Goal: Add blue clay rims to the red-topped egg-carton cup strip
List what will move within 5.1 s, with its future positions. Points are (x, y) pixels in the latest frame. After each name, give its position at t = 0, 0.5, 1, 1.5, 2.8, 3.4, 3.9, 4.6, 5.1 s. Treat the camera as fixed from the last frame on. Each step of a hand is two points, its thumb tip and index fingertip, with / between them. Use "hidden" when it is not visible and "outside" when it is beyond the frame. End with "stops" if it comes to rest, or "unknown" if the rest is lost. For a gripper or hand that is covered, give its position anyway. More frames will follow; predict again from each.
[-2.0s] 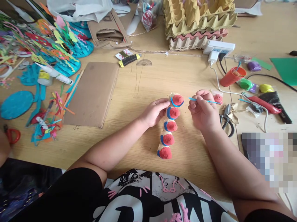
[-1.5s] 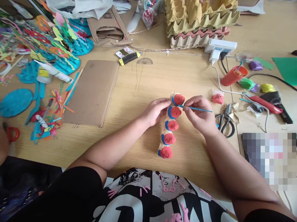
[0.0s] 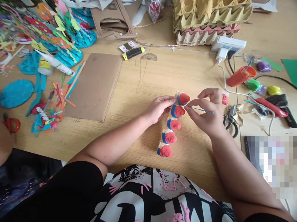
egg-carton cup strip with red and blue clay: (173, 125) (173, 125) (173, 125) (171, 126) (172, 128) (173, 129) (175, 129) stops
left hand: (179, 98)/(180, 101) (179, 98)/(180, 101) (179, 98)/(180, 102) (178, 99)/(180, 104) (181, 101)/(179, 108) (181, 101)/(181, 107) (181, 102)/(181, 108) stops

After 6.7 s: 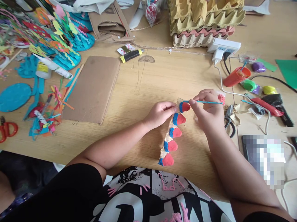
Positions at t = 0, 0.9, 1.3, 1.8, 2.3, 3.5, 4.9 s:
egg-carton cup strip with red and blue clay: (174, 133) (174, 132) (174, 132) (175, 133) (175, 133) (175, 134) (173, 126)
thin blue sculpting tool: (202, 102) (202, 103) (200, 104) (205, 103) (200, 104) (203, 101) (198, 110)
left hand: (180, 107)/(178, 113) (180, 106)/(178, 113) (180, 106)/(181, 110) (180, 106)/(180, 112) (181, 107)/(179, 113) (181, 107)/(179, 114) (176, 98)/(181, 99)
right hand: (188, 100)/(191, 102) (188, 101)/(191, 102) (187, 102)/(190, 103) (190, 100)/(194, 103) (186, 102)/(190, 104) (192, 98)/(196, 101) (184, 107)/(185, 106)

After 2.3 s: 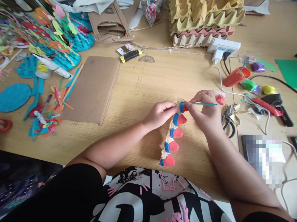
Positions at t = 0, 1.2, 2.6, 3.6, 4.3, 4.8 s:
egg-carton cup strip with red and blue clay: (174, 133) (175, 134) (173, 126) (171, 127) (172, 126) (173, 126)
thin blue sculpting tool: (200, 104) (203, 101) (198, 110) (199, 110) (198, 107) (197, 108)
left hand: (181, 107)/(179, 113) (181, 107)/(179, 114) (176, 98)/(181, 99) (174, 98)/(180, 100) (176, 96)/(184, 98) (176, 99)/(181, 99)
right hand: (186, 102)/(190, 104) (192, 98)/(196, 101) (184, 108)/(184, 106) (185, 107)/(186, 108) stops

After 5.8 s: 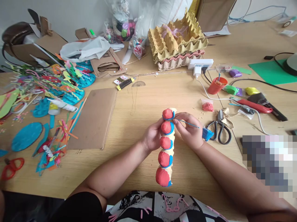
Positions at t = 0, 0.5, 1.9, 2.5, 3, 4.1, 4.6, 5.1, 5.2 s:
thin blue sculpting tool: (187, 123) (187, 121) (190, 121) (191, 120) (191, 119) (192, 117) stops
left hand: (170, 117)/(168, 122) (169, 118)/(168, 122) (168, 119)/(165, 127) (167, 119)/(164, 128) (168, 119)/(165, 128) (167, 118)/(167, 128) (167, 119)/(167, 127) stops
right hand: (174, 120)/(175, 122) (174, 120)/(176, 121) (177, 119)/(178, 120) (178, 119)/(179, 120) (178, 117)/(180, 118) (179, 116)/(183, 117) stops

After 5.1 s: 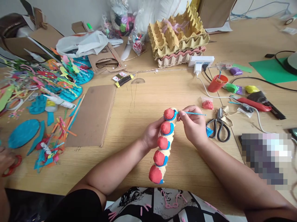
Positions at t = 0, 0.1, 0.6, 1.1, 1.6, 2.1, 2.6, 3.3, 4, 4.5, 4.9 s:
egg-carton cup strip with red and blue clay: (164, 143) (164, 143) (164, 143) (164, 144) (165, 144) (165, 143) (165, 144) (167, 139) (169, 138) (167, 141) (167, 143)
thin blue sculpting tool: (192, 113) (192, 113) (192, 113) (192, 112) (192, 111) (190, 111) (190, 110) (191, 109) (189, 117) (188, 119) (189, 120)
left hand: (166, 115)/(169, 124) (166, 115)/(168, 124) (167, 115)/(168, 125) (167, 116)/(171, 123) (169, 116)/(174, 122) (168, 115)/(176, 118) (169, 116)/(175, 116) (166, 114)/(168, 116) (165, 114)/(168, 114) (162, 110)/(169, 112) (163, 111)/(170, 113)
right hand: (180, 111)/(183, 114) (180, 112)/(183, 114) (181, 111)/(184, 113) (181, 111)/(184, 113) (182, 109)/(184, 113) (182, 109)/(184, 112) (180, 109)/(183, 112) (184, 105)/(187, 108) (178, 109)/(173, 113) (176, 112)/(172, 115) (175, 112)/(171, 115)

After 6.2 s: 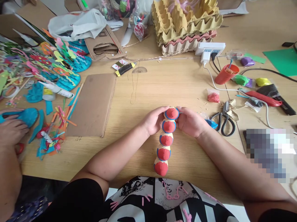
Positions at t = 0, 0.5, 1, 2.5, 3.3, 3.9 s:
egg-carton cup strip with red and blue clay: (166, 139) (168, 139) (169, 134) (175, 131) stops
thin blue sculpting tool: hidden hidden hidden (192, 111) (193, 112) (208, 99)
left hand: (169, 105)/(171, 110) (171, 105)/(172, 110) (166, 99)/(174, 104) (170, 106)/(171, 106) (168, 104)/(171, 109) (166, 102)/(168, 108)
right hand: (175, 107)/(173, 111) (175, 106)/(175, 110) (177, 104)/(172, 107) (180, 107)/(176, 106) (181, 108)/(176, 107) (194, 93)/(199, 95)

